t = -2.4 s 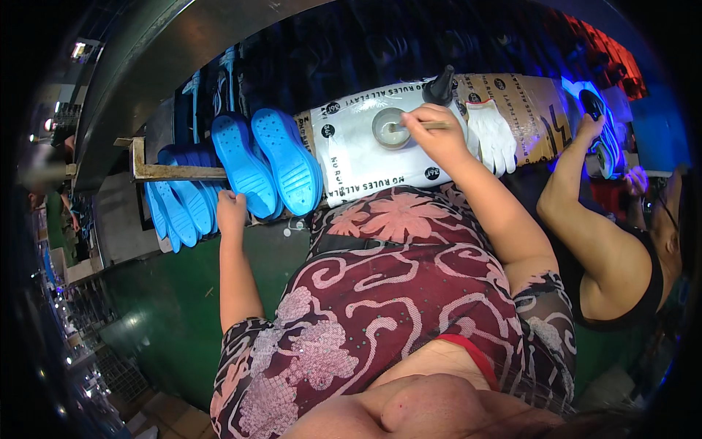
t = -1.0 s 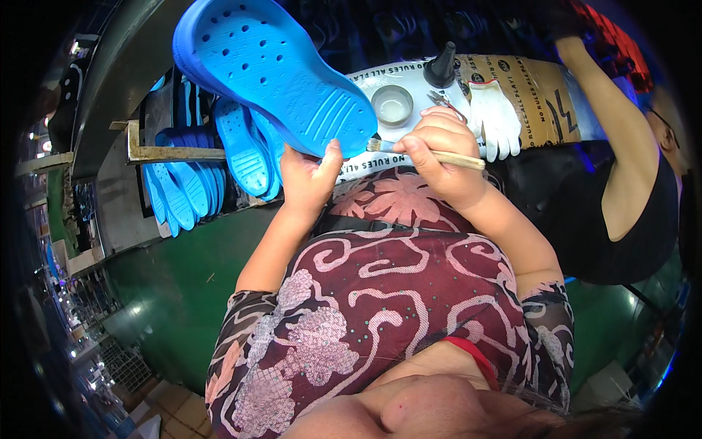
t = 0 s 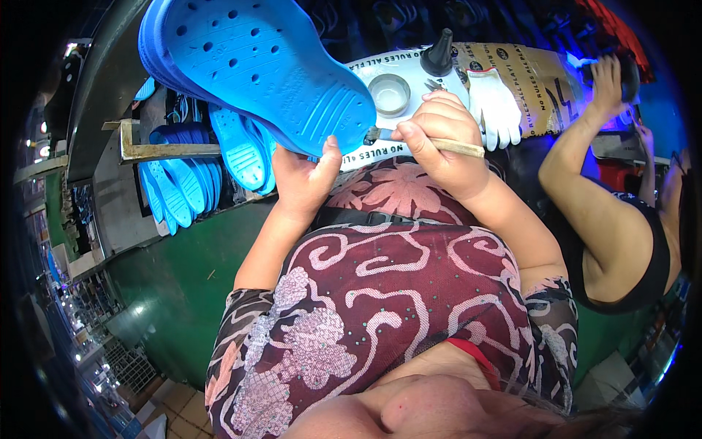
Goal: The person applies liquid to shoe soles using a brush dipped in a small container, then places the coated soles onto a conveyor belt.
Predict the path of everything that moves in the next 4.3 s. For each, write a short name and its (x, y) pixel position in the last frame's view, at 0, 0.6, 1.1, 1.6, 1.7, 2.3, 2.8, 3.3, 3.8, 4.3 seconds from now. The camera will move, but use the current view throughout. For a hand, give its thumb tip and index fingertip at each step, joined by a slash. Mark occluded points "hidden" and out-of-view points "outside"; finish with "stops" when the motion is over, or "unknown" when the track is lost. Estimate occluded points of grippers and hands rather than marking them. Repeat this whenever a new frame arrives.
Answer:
wooden-handled brush: (426, 142) (430, 142) (434, 143) (454, 134) (474, 130) (502, 123) (505, 129) (497, 124) (494, 128) (487, 124)
blue shoe sole: (269, 75) (275, 73) (276, 70) (269, 76) (278, 76) (316, 113) (313, 111) (308, 100) (331, 137) (295, 133)
left hand: (332, 141)/(317, 118) (336, 135)/(321, 114) (343, 133)/(327, 112) (340, 134)/(323, 110) (338, 134)/(317, 106) (307, 143)/(314, 137) (308, 138)/(314, 134) (320, 131)/(322, 123) (341, 138)/(342, 120) (314, 153)/(309, 143)
right hand: (405, 125)/(411, 137) (408, 130)/(420, 138) (404, 128)/(418, 136) (438, 110)/(436, 127) (464, 101)/(452, 122) (528, 101)/(495, 111) (530, 107)/(497, 119) (525, 101)/(493, 113) (518, 105)/(487, 118) (509, 101)/(482, 114)

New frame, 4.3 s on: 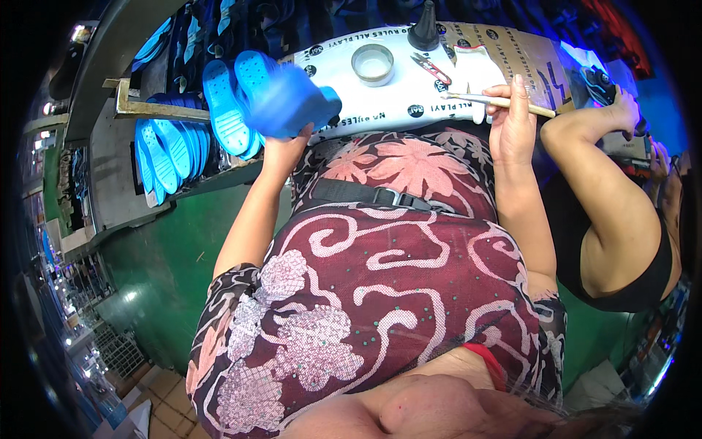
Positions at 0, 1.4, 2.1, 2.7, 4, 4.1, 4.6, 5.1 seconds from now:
wooden-handled brush: (498, 102) (491, 103) (489, 110) (495, 126) (431, 88) (431, 89) (442, 93) (454, 101)
blue shoe sole: (294, 104) (302, 69) (383, 41) hidden hidden hidden hidden hidden
blue shoe sole: (257, 86) (257, 86) (257, 86) (257, 86) (257, 86) (257, 86) (257, 86) (201, 125)
left hand: (312, 125)/(308, 115) (325, 118)/(321, 107) (333, 145)/(359, 72) unknown
right hand: (522, 80)/(493, 91) (515, 84)/(491, 92) (491, 89)/(470, 99) (501, 108)/(482, 115) (444, 59)/(423, 77) (444, 58)/(423, 76) (453, 65)/(431, 83) (463, 73)/(444, 88)

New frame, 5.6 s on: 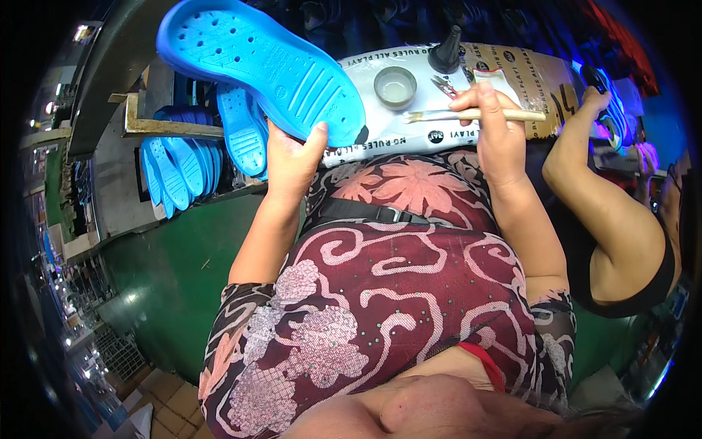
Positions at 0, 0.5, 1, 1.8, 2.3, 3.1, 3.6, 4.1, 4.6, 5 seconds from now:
wooden-handled brush: (475, 115) (430, 135) (431, 139) (448, 149) (444, 152) (453, 149) (448, 152) stops
blue shoe sole: (269, 68) (260, 61) (287, 61) (273, 61) (272, 68) (274, 68) (277, 65) (278, 65) (282, 66) (284, 66)
left hand: (324, 124)/(300, 97) (341, 124)/(317, 94) (348, 133)/(322, 97) (349, 129)/(324, 95) (348, 129)/(316, 93) (350, 129)/(324, 95) stops
right hand: (480, 85)/(455, 107) (411, 121)/(415, 132) (407, 123)/(418, 135) (423, 134)/(431, 142) (422, 136)/(428, 147) (439, 127)/(436, 143) (434, 131)/(430, 145) (438, 130)/(432, 147) (425, 134)/(427, 149) (425, 134)/(428, 149)

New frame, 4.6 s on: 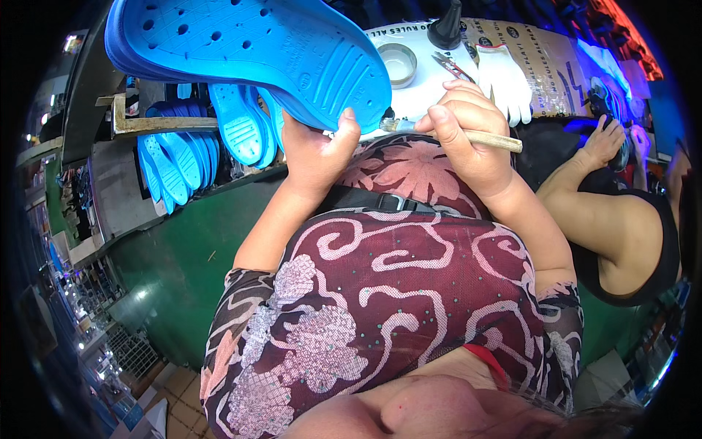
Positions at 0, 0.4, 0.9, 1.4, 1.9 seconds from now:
wooden-handled brush: (451, 134) (451, 133) (452, 133) (463, 131) (471, 124)
right hand: (430, 113)/(432, 128) (429, 113)/(433, 128) (431, 112)/(434, 128) (450, 104)/(446, 122) (463, 95)/(451, 114)

